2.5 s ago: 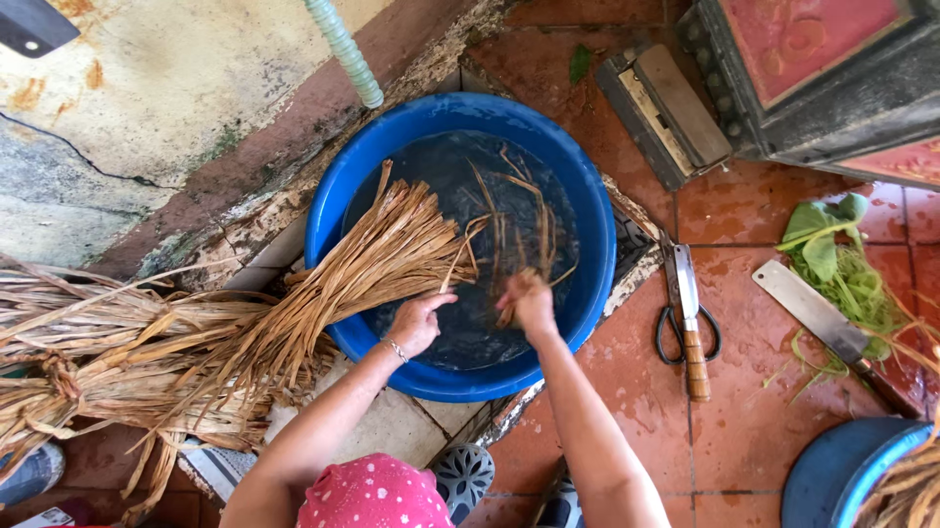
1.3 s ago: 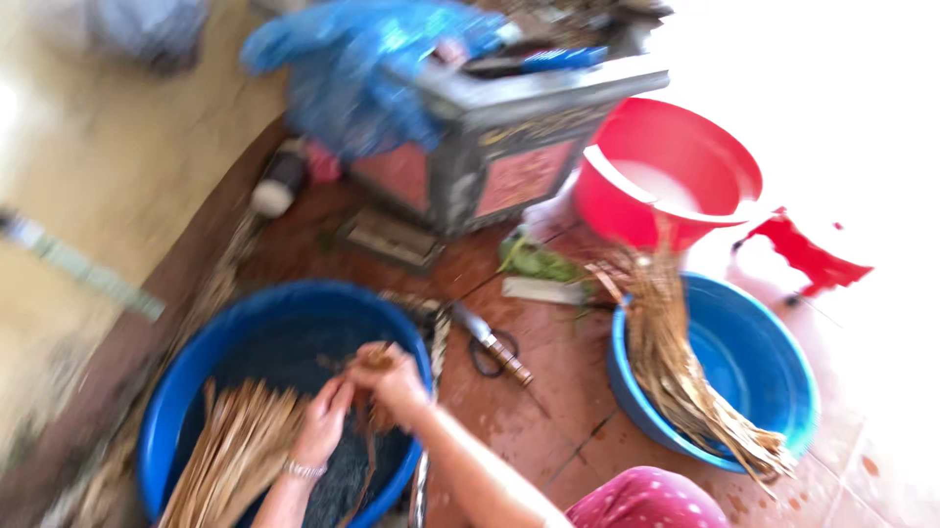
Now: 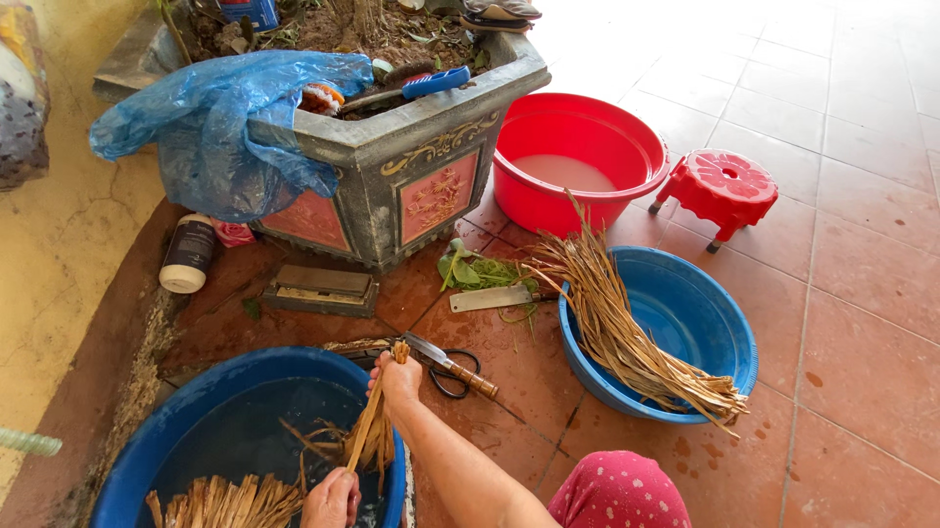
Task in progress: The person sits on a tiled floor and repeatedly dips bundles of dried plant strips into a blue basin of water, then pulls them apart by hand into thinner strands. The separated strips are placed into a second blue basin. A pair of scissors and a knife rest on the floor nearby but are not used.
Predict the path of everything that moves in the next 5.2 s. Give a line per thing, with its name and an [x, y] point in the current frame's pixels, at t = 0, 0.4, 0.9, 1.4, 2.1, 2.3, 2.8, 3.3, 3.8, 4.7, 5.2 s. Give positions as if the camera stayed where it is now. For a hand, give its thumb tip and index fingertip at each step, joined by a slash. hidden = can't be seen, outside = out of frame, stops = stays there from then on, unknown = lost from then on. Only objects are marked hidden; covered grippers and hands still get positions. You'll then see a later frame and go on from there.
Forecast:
bunch of wet tan plant strips: [373, 418] [393, 397] [405, 389] [412, 386] [376, 385] [331, 414] [378, 422] [288, 476] [382, 444] [620, 332] [617, 332]
left hand: [348, 473]/[352, 492] [344, 479]/[343, 497] [335, 493]/[330, 502] [322, 507]/[312, 507] outside outside outside [334, 496]/[307, 466] outside/[301, 522] [472, 396]/[481, 373] [363, 469]/[363, 455]
right hand: [383, 352]/[379, 362] [430, 319]/[425, 326] [446, 309]/[441, 316] [478, 298]/[471, 306] [376, 337]/[377, 337] [334, 438]/[336, 430] [363, 464]/[375, 463] [244, 454]/[256, 467] [406, 349]/[415, 362] [723, 360]/[713, 363] [704, 374]/[736, 377]

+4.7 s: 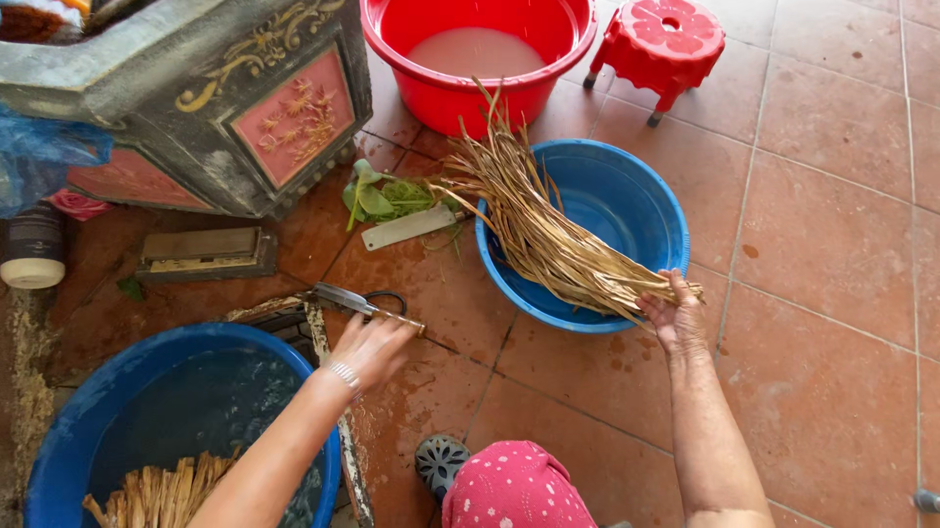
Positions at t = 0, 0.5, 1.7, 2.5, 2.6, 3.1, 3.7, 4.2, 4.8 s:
bunch of wet tan plant strips: hidden hidden hidden [287, 436] [283, 438] [328, 407] [361, 396] [376, 387] [349, 457]
left hand: [400, 358]/[407, 332] [303, 443]/[303, 427] [214, 507]/[210, 501] [292, 450]/[300, 442] [292, 445]/[298, 436] [321, 428]/[340, 435] [328, 472]/[339, 475] [309, 523]/outside [301, 523]/outside
right hand: [673, 270]/[663, 273] [656, 284]/[689, 281] [291, 485]/[293, 475] [278, 419]/[269, 420] [274, 429]/[267, 430] [325, 368]/[318, 381] [388, 276]/[383, 278] [425, 212]/[420, 222] [341, 409]/[332, 408]

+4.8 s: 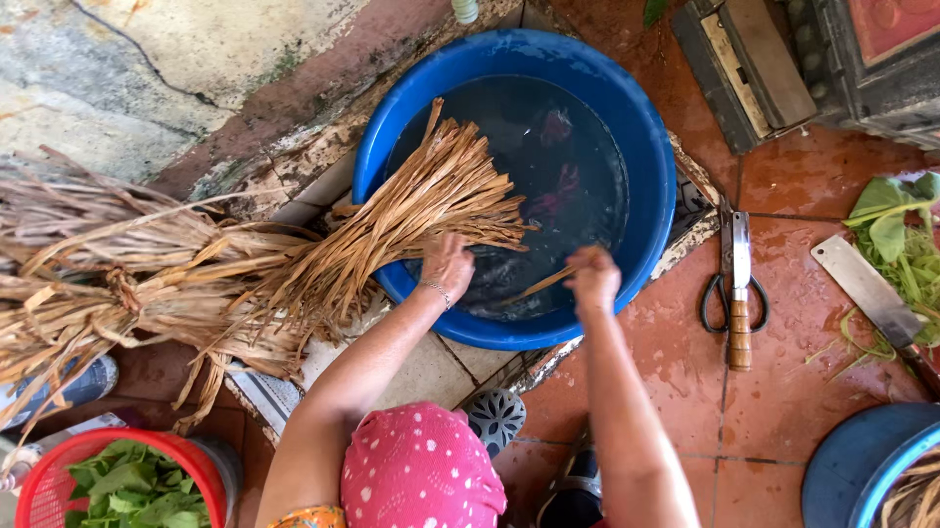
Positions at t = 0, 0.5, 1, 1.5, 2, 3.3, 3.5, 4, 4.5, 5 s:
bunch of wet tan plant strips: [540, 286] [530, 294] [561, 289] [628, 287] [610, 282] [536, 273] [538, 290] [565, 258] [569, 282] [587, 285]
left hand: [473, 273]/[456, 265] [483, 269]/[485, 241] [548, 291]/[546, 281] [628, 294]/[618, 294] [582, 303]/[572, 304] [430, 208]/[430, 204] [457, 205]/[456, 204] [514, 260]/[514, 248] [530, 237]/[532, 234] [551, 240]/[557, 249]
right hand: [582, 257]/[579, 248] [563, 260]/[554, 261] [584, 253]/[576, 244] [665, 259]/[648, 256] [720, 245]/[712, 246] [534, 279]/[528, 276] [558, 245]/[556, 244] [616, 224]/[607, 222] [627, 243]/[621, 236] [645, 253]/[644, 247]

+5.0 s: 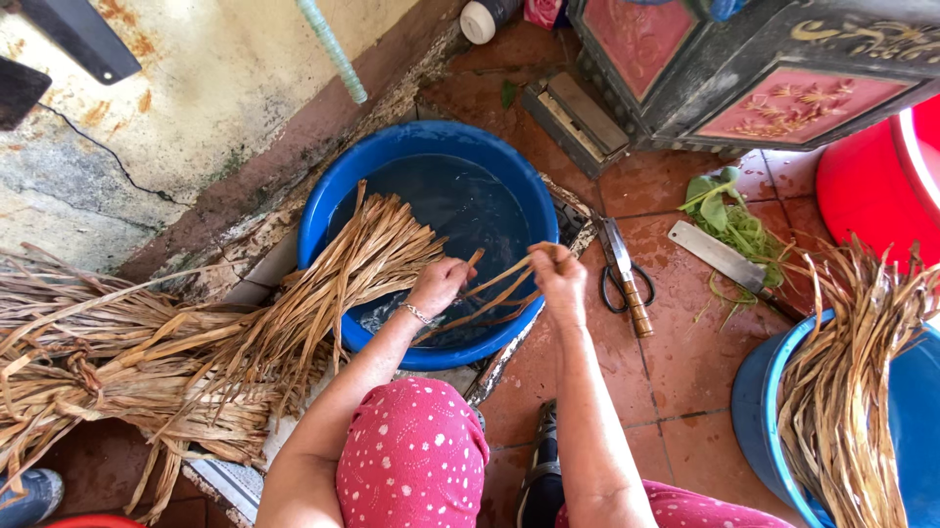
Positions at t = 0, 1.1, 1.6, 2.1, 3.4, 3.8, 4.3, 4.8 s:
bunch of wet tan plant strips: [502, 290] [466, 287] [492, 268] [510, 267] [469, 276] [467, 284] [476, 289] [520, 274]
left hand: [467, 265]/[475, 274] [474, 253]/[468, 260] [468, 277]/[462, 292] [461, 292]/[451, 302] [470, 264]/[471, 268] [458, 254]/[463, 266] [459, 262]/[462, 275] [502, 278]/[497, 294]
right hand: [536, 255]/[535, 251] [487, 245]/[477, 246] [527, 242]/[517, 242] [579, 231]/[568, 233] [496, 236]/[482, 244] [488, 233]/[478, 240] [481, 241]/[476, 250] [551, 239]/[544, 244]

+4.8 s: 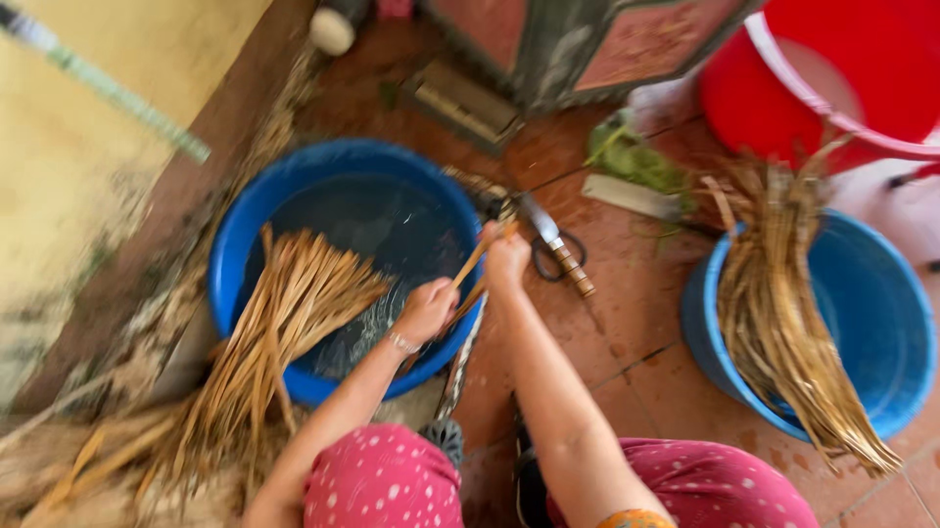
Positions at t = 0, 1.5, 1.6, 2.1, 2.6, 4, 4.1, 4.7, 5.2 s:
bunch of wet tan plant strips: [470, 276] [526, 255] [516, 249] [442, 316] [437, 318] [407, 325] [406, 320] [426, 278] [464, 281]
left hand: [450, 288]/[451, 307] [394, 358]/[397, 362] [382, 362]/[386, 356] [290, 327]/[285, 327] [373, 307]/[375, 305] [398, 288]/[404, 282] [400, 285]/[402, 285] [415, 292]/[414, 302] [437, 314]/[436, 325]
right hand: [491, 228]/[487, 236] [625, 185]/[613, 195] [592, 191]/[583, 199] [447, 279]/[446, 287] [427, 272]/[420, 273] [403, 278]/[393, 277] [406, 273]/[394, 277] [439, 249]/[431, 257] [513, 221]/[509, 224]

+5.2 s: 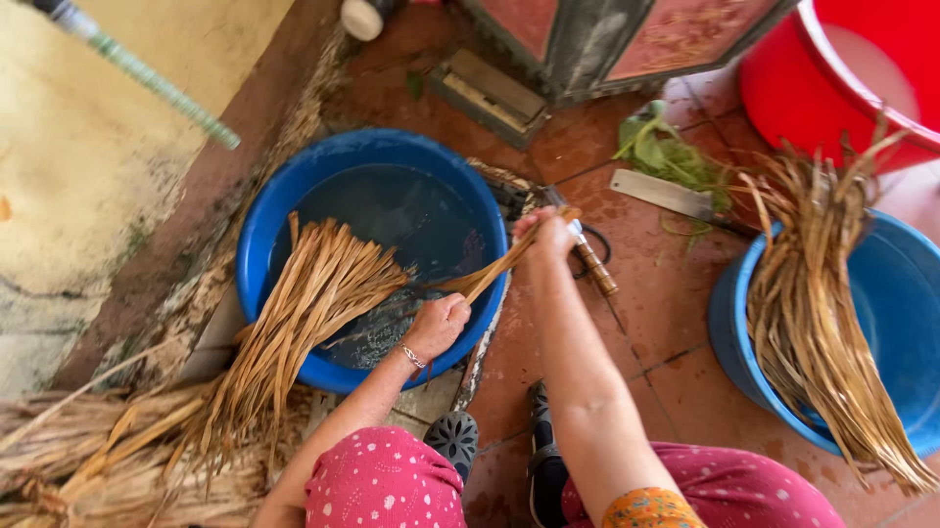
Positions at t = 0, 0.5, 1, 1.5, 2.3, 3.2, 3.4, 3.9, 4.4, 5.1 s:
bunch of wet tan plant strips: [492, 270] [550, 234] [472, 290] [467, 322] [458, 306] [491, 261] [500, 254] [553, 226] [485, 259] [460, 302]
left hand: [465, 304]/[462, 314] [421, 342]/[424, 346] [344, 320]/[344, 318] [344, 312]/[340, 311] [449, 282]/[453, 288] [456, 303]/[459, 317] [456, 308]/[460, 323] [436, 334]/[441, 344] [391, 342]/[392, 336] [388, 301]/[386, 290]
right hand: [544, 209]/[540, 213] [630, 163]/[616, 166] [484, 245]/[480, 240] [464, 265]/[463, 277] [453, 270]/[444, 271] [528, 194]/[516, 202] [551, 184]/[538, 191] [644, 152]/[630, 159] [505, 206]/[506, 202] [456, 259]/[457, 259]

